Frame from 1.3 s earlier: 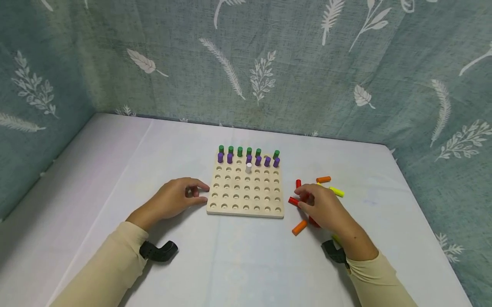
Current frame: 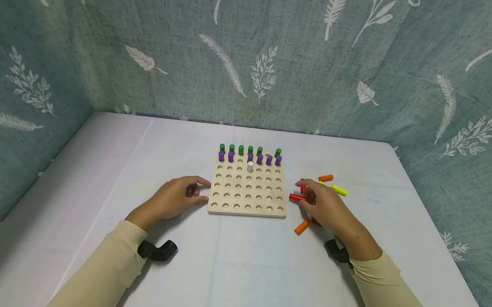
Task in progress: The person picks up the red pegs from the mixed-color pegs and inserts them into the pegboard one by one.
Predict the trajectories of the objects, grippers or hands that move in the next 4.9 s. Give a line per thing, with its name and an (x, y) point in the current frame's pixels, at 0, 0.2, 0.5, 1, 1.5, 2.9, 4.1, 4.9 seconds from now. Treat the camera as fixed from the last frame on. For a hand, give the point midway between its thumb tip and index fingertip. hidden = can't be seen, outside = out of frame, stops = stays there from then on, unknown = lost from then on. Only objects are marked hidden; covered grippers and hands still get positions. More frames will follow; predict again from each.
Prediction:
red peg: (296, 198) (295, 197) (293, 196) (284, 199) (273, 204) (230, 205) (217, 202) (215, 201)
right hand: (291, 194) (290, 197) (288, 197) (280, 202) (269, 205) (226, 206) (208, 196) (201, 194)

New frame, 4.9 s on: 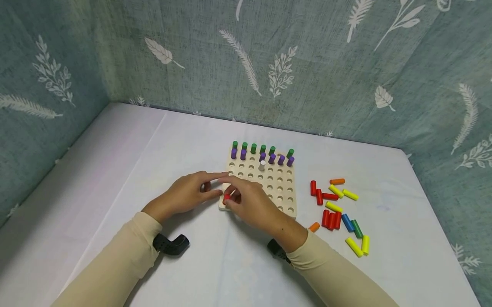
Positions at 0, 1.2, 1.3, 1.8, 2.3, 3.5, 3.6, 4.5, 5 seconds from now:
right hand: (215, 191) (251, 185) (256, 183) (283, 168) (299, 162) (306, 171) (306, 172) (301, 179) (300, 181)

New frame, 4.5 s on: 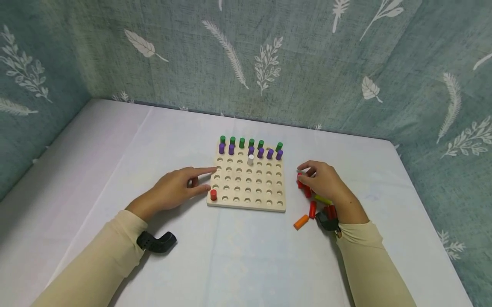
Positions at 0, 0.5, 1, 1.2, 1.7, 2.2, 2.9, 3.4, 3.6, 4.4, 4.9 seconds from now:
red peg: (301, 182) (300, 180) (300, 180) (300, 180) (302, 175) (301, 172) (289, 177) (281, 179) (278, 180) (260, 187) (253, 191)
right hand: (291, 173) (289, 175) (290, 175) (291, 173) (292, 170) (291, 170) (282, 174) (274, 176) (271, 178) (256, 187) (249, 192)

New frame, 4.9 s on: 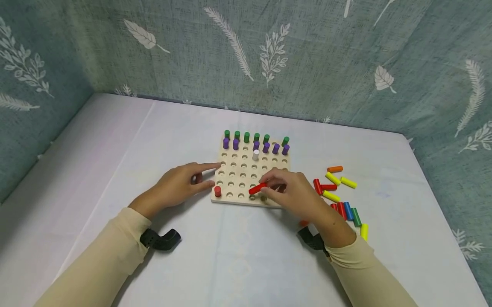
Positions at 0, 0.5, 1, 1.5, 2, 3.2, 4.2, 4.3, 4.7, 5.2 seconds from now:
red peg: (258, 188) (242, 190) (236, 188) (235, 191) (234, 192) (231, 194) stops
right hand: (254, 188) (237, 191) (230, 188) (230, 192) (229, 193) (224, 192) (222, 194) (224, 193) (232, 187) (247, 176)

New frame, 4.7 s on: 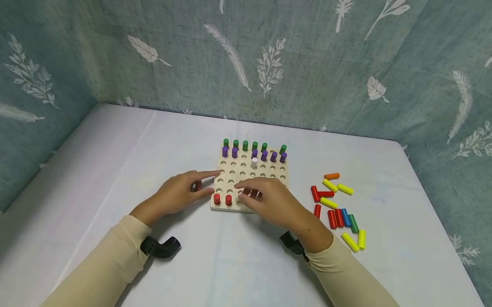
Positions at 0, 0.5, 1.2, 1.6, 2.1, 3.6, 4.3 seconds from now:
right hand: (231, 193) (245, 182) (266, 172) (277, 169) (288, 170) (304, 181) (302, 184)

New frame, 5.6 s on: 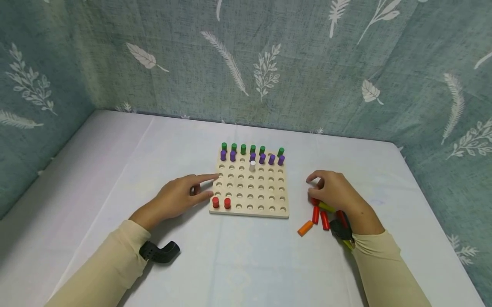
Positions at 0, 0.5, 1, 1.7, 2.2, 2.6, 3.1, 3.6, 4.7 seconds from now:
red peg: (314, 196) (316, 192) (306, 188) (290, 186) (283, 184) (278, 185) (270, 187) (260, 193) (245, 197)
right hand: (300, 186) (303, 183) (295, 181) (284, 178) (280, 175) (275, 179) (269, 183) (259, 190) (242, 195)

